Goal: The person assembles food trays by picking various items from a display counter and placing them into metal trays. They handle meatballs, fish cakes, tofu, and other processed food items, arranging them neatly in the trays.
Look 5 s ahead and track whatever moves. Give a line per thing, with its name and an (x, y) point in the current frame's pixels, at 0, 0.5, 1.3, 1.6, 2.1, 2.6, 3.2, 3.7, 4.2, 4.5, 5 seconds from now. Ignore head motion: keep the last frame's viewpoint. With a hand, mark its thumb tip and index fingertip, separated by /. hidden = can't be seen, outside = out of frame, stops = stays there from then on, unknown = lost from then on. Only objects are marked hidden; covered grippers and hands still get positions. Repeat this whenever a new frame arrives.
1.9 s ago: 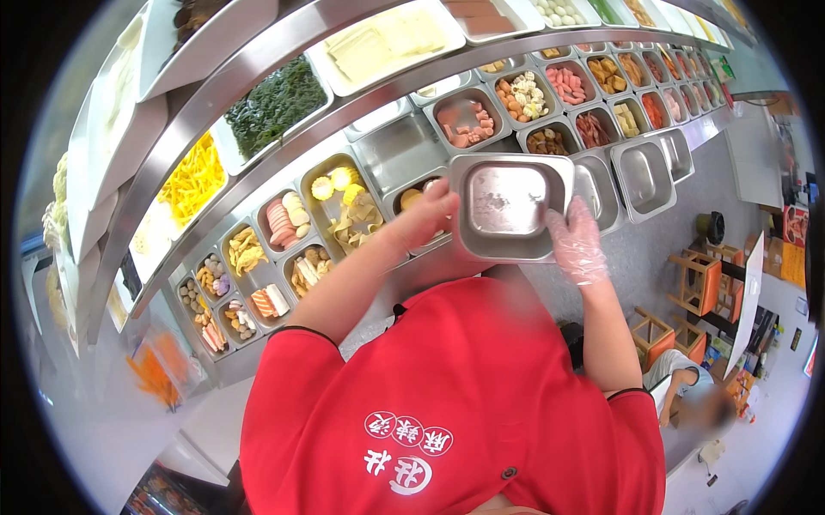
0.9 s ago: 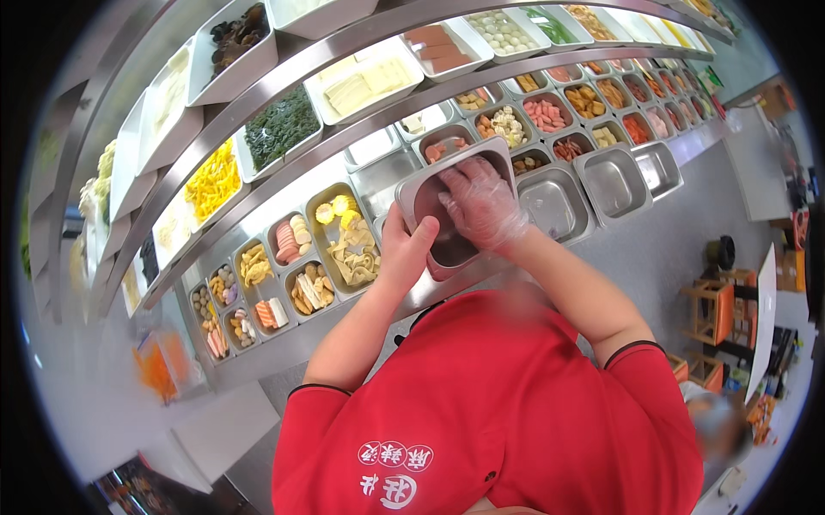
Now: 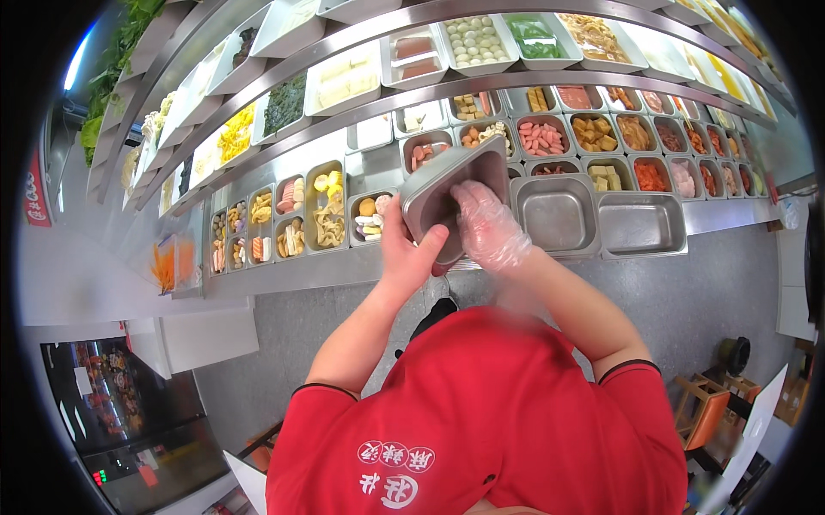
small square steel tray: (454, 198) (455, 196) (482, 222) (469, 217) (422, 192) (448, 203) (455, 210) (456, 205) (441, 182) (480, 209) (395, 190)
left hand: (443, 230)/(412, 189) (446, 225)/(414, 179) (482, 257)/(463, 201) (460, 262)/(446, 211) (427, 220)/(394, 183) (442, 227)/(412, 191) (440, 230)/(416, 193) (446, 226)/(413, 184) (449, 228)/(402, 173) (472, 253)/(433, 192) (417, 236)/(367, 183)
right hand: (467, 218)/(457, 191) (456, 228)/(442, 215) (472, 243)/(459, 214) (466, 254)/(458, 220) (490, 249)/(479, 223) (471, 251)/(452, 227) (472, 239)/(452, 213) (480, 234)/(463, 210) (490, 243)/(477, 221) (474, 248)/(455, 227) (502, 240)/(505, 237)

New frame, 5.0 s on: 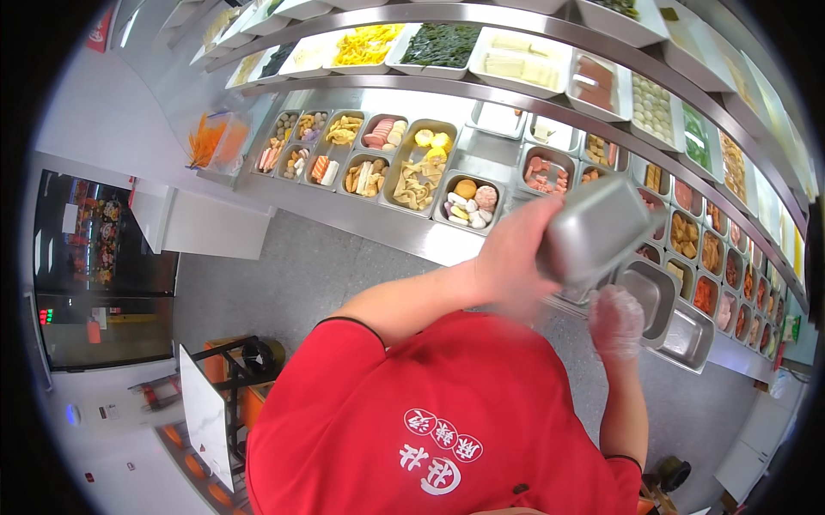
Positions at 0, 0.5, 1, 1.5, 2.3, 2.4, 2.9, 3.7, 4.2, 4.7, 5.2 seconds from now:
small square steel tray: (597, 232) (368, 207) (374, 239) (423, 249) hidden hidden hidden (407, 225) stops
long rectangular steel tray: (487, 144) (487, 144) (487, 144) (502, 151) (391, 169) (379, 182) (341, 238) (271, 214) (234, 236) (225, 247) (230, 236)
pair of orange sausages: hidden hidden hidden hidden (399, 146) (384, 157) (347, 200) (280, 175) (342, 154) (346, 170) (351, 185)
left hand: (562, 271)/(559, 200) (342, 197)/(345, 201) (347, 221)/(346, 233) (396, 228)/(396, 230) (389, 203)/(395, 190) (377, 219)/(379, 203) (348, 274)/(347, 253) (275, 241)/(280, 225) (234, 254)/(236, 252) (224, 261)/(226, 261) (227, 250)/(229, 252)
right hand: (597, 299)/(602, 298) (582, 284)/(601, 253) (509, 154)/(511, 171) (522, 139)/(522, 138) (435, 223)/(439, 237) (435, 235)/(453, 246) (367, 220)/(372, 209) (286, 182)/(297, 177) (340, 157)/(348, 155) (363, 193)/(365, 191) (365, 180)/(366, 182)

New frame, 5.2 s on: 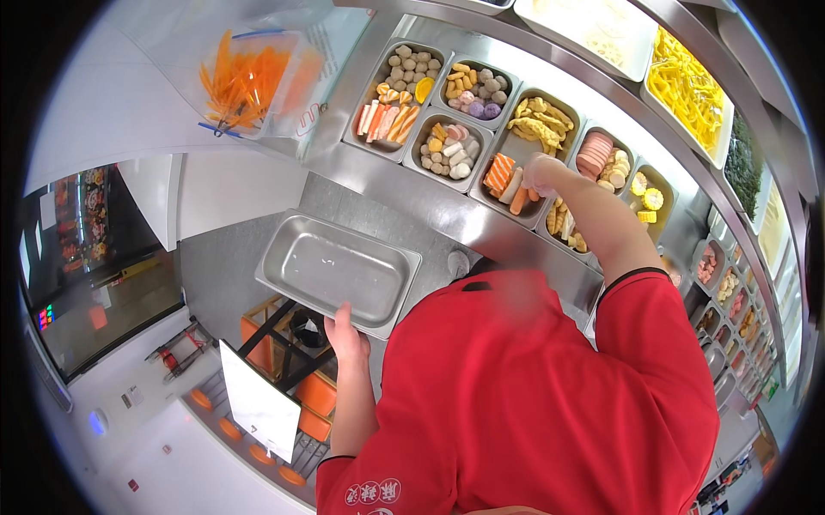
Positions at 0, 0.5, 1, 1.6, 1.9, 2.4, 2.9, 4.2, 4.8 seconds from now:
long rectangular steel tray: (338, 272) (353, 260) (354, 254) (332, 268) (325, 273) (322, 263) (422, 227) (423, 211) (423, 211)
long rectangular steel tray: (724, 222) (724, 222) (724, 222) (724, 222) (724, 222) (724, 222) (724, 222) hidden (709, 229)
left hand: (345, 303)/(337, 292) (355, 295)/(348, 284) (355, 288)/(347, 277) (336, 297)/(330, 284) (328, 297)/(324, 285) (320, 286)/(318, 271) (406, 255)/(406, 239) (421, 318)/(416, 327) (417, 270)/(414, 275)
right hand: (539, 191)/(537, 191) (529, 205)/(523, 202) (526, 204)/(525, 190) (531, 204)/(529, 185) (535, 204)/(535, 191) (527, 208)/(539, 194) (580, 353)/(601, 337) (711, 208)/(713, 194) (698, 239)/(696, 238)

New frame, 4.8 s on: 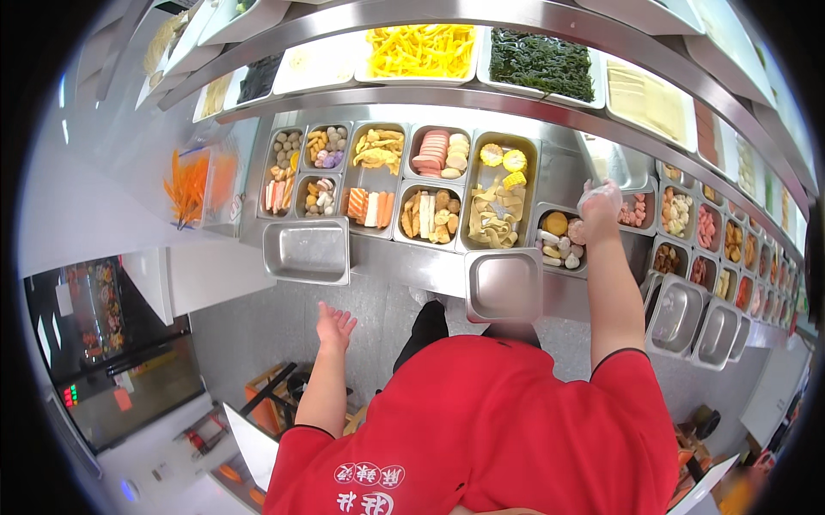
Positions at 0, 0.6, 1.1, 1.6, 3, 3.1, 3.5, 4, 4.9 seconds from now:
long rectangular steel tray: (307, 251) (302, 241) (272, 227) (261, 226) stops
long rectangular steel tray: (615, 161) (526, 237) (386, 256) (314, 239) (287, 252) (285, 250) (287, 249) stops
golden fried rolls: hidden (544, 181) (408, 198) (311, 197) (306, 225) (304, 226) (299, 230) (299, 228) (312, 218)
white food sticks: (371, 209) (371, 209) (371, 209) (371, 209) (371, 209) (371, 209) (372, 214) (359, 207) (342, 202)
white square tofu slices: hidden (531, 197) (385, 212) (296, 218) (282, 236) (280, 238) (277, 243) (277, 242) (289, 228)
left hand: (320, 301)/(332, 309) (310, 255)/(318, 254) (286, 226)/(292, 219) (331, 261)/(339, 242) (303, 294)/(302, 276) (302, 295)/(302, 276) (302, 294)/(301, 277) (303, 293)/(299, 276) (309, 283)/(309, 268)
right hand: (607, 178)/(605, 178) (571, 308)/(570, 303) (471, 319)/(476, 315) (371, 290)/(383, 287) (385, 185)/(390, 182) (388, 194)/(393, 192) (383, 205)/(384, 201) (361, 199)/(366, 198) (350, 197)/(356, 196)

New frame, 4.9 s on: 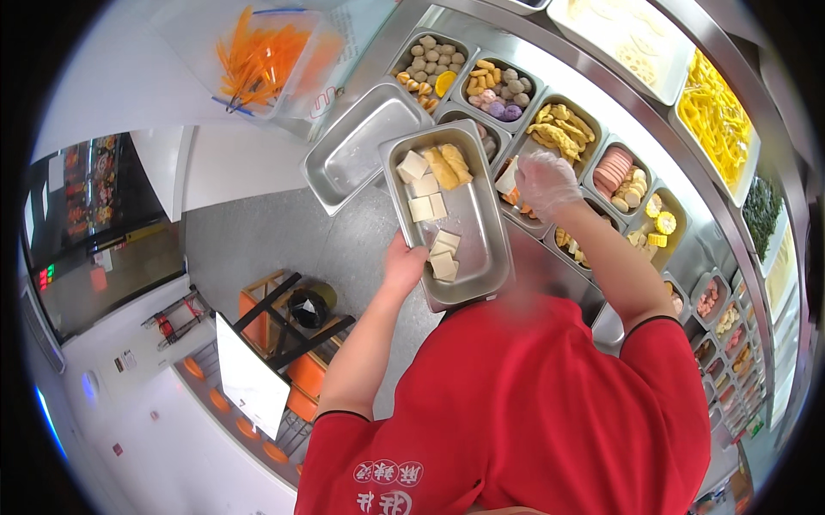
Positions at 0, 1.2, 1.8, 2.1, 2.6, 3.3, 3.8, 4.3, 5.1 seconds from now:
long rectangular steel tray: (446, 215) (432, 215) (430, 221) (432, 220) stops
golden fried rolls: (447, 166) hidden (521, 208) (520, 208) (524, 196) stops
white food sticks: (508, 178) (508, 178) (508, 178) (508, 178) (508, 178) (508, 178) (513, 182) (512, 189) (514, 201)
left hand: (423, 249)/(423, 227) (415, 250)/(407, 227) (412, 258)/(405, 235) (413, 258)/(406, 235) (416, 256)/(409, 236) (423, 259)/(415, 237) (422, 259)/(415, 236) (421, 257)/(415, 234) (419, 256)/(410, 232)
right hand: (526, 177)/(529, 178) (547, 210)/(530, 200) (540, 223)/(526, 202) (540, 220)/(535, 203) (540, 190)/(541, 178) (527, 168)/(530, 154) (526, 174)/(529, 165) (529, 176)/(524, 171) (538, 210)/(534, 195)

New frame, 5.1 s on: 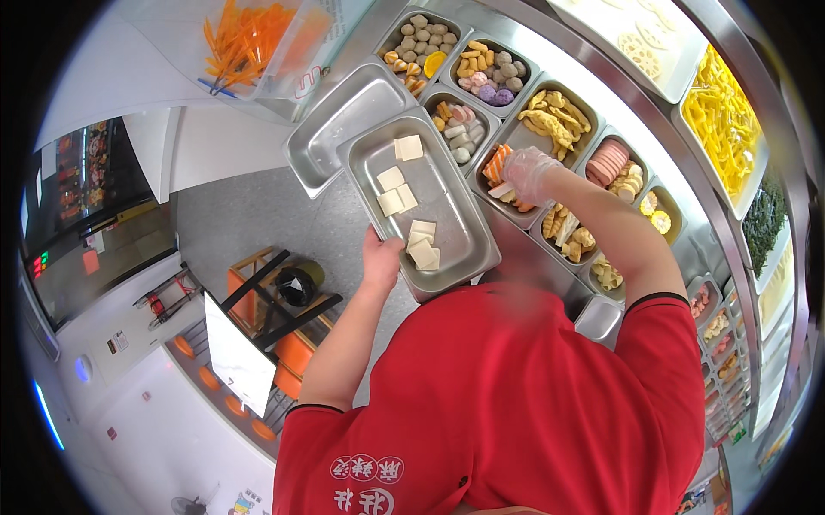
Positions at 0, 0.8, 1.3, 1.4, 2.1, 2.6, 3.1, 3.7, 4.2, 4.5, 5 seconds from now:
long rectangular steel tray: (420, 203) (424, 205) (422, 208) (422, 208) (425, 208) (429, 209) (434, 204) (435, 202) (456, 202) (459, 205) (468, 208)
white square tofu slices: (409, 148) (413, 150) (409, 154) (410, 152) (412, 154) (416, 155) (423, 149) (425, 148) (437, 133) (426, 170) (429, 195)
left hand: (399, 242)/(392, 216) (403, 241)/(397, 218) (402, 245)/(395, 220) (403, 244)/(395, 219) (405, 245)/(398, 221) (409, 245)/(401, 221) (412, 240)/(406, 216) (414, 240)/(408, 214) (430, 236)/(428, 210) (433, 238)/(432, 214) (436, 235)/(436, 215)
right hand: (526, 200)/(522, 183) (538, 195)/(533, 184) (527, 186)/(523, 160) (526, 180)/(523, 156) (508, 165)/(508, 141) (525, 161)/(528, 152) (532, 177)/(525, 165) (521, 171)/(523, 157) (455, 155)/(441, 143) (442, 186)/(423, 157) (443, 200)/(430, 187)

